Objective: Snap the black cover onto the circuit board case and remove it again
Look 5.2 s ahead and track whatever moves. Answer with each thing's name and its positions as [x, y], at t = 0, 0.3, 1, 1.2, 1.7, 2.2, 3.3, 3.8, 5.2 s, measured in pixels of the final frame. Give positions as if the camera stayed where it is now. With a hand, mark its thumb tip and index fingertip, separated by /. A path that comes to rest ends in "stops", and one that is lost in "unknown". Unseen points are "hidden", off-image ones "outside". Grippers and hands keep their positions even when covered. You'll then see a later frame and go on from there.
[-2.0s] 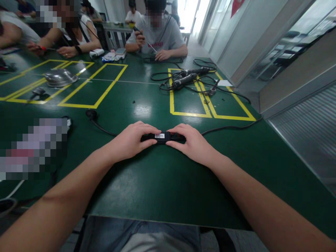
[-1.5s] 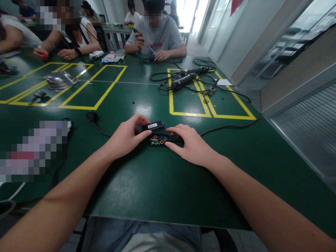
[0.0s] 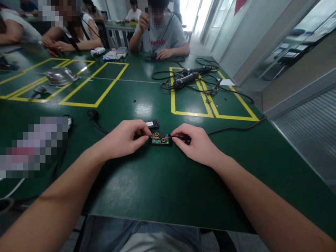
black cover with white label: [151, 125] [151, 125] [151, 125] [151, 124] [161, 133] [163, 136] [153, 125] [153, 122] [153, 122]
left hand: [149, 137]/[149, 139] [149, 139]/[150, 140] [149, 139]/[150, 142] [147, 129]/[150, 128] [156, 139]/[159, 129] [158, 142]/[162, 134] [150, 131]/[146, 127] [150, 140]/[148, 141] [151, 133]/[152, 132]
right hand: [173, 138]/[170, 139] [175, 140]/[173, 142] [174, 140]/[174, 144] [174, 140]/[173, 142] [171, 147]/[167, 124] [170, 145]/[167, 136] [171, 141]/[168, 135] [172, 141]/[171, 141] [175, 141]/[172, 141]

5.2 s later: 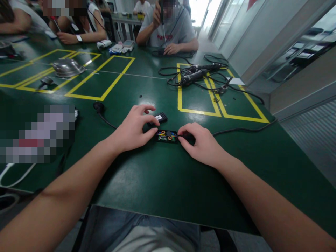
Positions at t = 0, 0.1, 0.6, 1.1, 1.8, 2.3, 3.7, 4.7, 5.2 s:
black cover with white label: [160, 118] [158, 118] [169, 127] [168, 134] [167, 134] [168, 134] [157, 120] stops
left hand: [156, 130]/[157, 128] [155, 125]/[157, 118] [159, 133]/[163, 118] [158, 139]/[165, 131] [157, 139]/[164, 132] [157, 140]/[164, 132] [156, 135]/[152, 134] [154, 135]/[154, 136] [154, 135]/[153, 136]
right hand: [180, 138]/[178, 139] [179, 140]/[176, 137] [178, 142]/[176, 124] [174, 142]/[171, 133] [174, 141]/[170, 133] [174, 142]/[171, 134] [177, 139]/[176, 139] [180, 136]/[178, 138] [180, 137]/[178, 139]

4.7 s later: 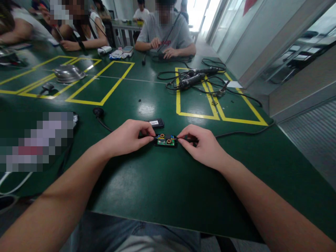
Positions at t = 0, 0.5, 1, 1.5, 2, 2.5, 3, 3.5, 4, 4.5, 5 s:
black cover with white label: [155, 124] [155, 124] [155, 124] [155, 124] [154, 123] [167, 137] [167, 138] [167, 138] [162, 128] [157, 125] [157, 125]
left hand: [153, 139]/[154, 140] [153, 139]/[152, 140] [153, 139]/[152, 141] [152, 138]/[152, 142] [151, 129]/[153, 120] [161, 144]/[166, 133] [162, 145]/[166, 135] [161, 145]/[166, 136] [159, 134]/[158, 126] [155, 138]/[151, 138] [156, 139]/[154, 141]
right hand: [179, 140]/[177, 141] [179, 141]/[177, 142] [179, 141]/[177, 143] [177, 141]/[178, 145] [181, 146]/[175, 138] [177, 147]/[172, 131] [173, 146]/[172, 139] [172, 146]/[171, 138] [174, 145]/[175, 134] [177, 143]/[176, 142] [177, 142]/[177, 142]

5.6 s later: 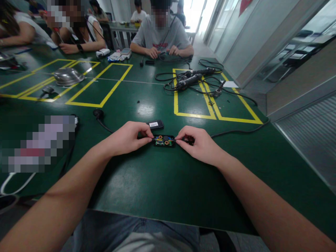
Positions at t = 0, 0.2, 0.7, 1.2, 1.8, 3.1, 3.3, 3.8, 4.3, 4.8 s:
black cover with white label: [155, 125] [155, 125] [155, 125] [164, 128] [165, 136] [156, 119] [157, 122] stops
corded black circuit board case: [164, 141] [164, 141] [162, 139] [164, 139] [165, 141] [160, 132] stops
left hand: [151, 140]/[151, 142] [151, 140]/[149, 142] [152, 132]/[152, 133] [158, 131]/[161, 128] [160, 140]/[160, 138] [152, 123]/[154, 118] [151, 123]/[151, 124] [151, 132]/[150, 133] [147, 131]/[148, 133] [152, 124]/[155, 125]
right hand: [177, 142]/[177, 143] [177, 141]/[177, 145] [174, 140]/[173, 143] [174, 142]/[169, 128] [165, 142]/[166, 134] [166, 134]/[168, 130] [168, 136]/[169, 133] [168, 136]/[168, 134] [173, 134]/[169, 135] [173, 135]/[169, 134]

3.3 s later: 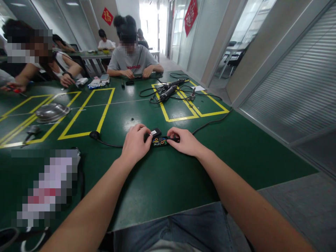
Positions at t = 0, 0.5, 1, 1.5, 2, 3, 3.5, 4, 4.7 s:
black cover with white label: [155, 133] [155, 133] [155, 133] [156, 132] [154, 132] [153, 133] [151, 135] [155, 131] [162, 140]
left hand: [150, 135]/[150, 136] [152, 143]/[152, 145] [149, 143]/[150, 145] [151, 136]/[153, 136] [147, 136]/[147, 131] [145, 137]/[148, 130] [142, 139]/[148, 129] [152, 136]/[153, 130] [158, 145]/[160, 139]

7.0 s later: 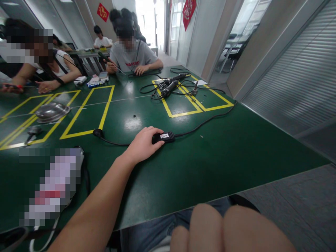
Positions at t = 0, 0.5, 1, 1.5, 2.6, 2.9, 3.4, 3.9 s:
black cover with white label: [166, 137] [164, 135] [157, 128] [157, 129] [157, 129] [154, 130] [166, 136] [166, 136]
left hand: [161, 142]/[163, 135] [161, 142]/[164, 136] [154, 133]/[153, 130] [156, 141]/[155, 142] [154, 139]/[154, 142] [154, 133]/[154, 126] [161, 140]/[166, 134] [163, 141]/[166, 135]

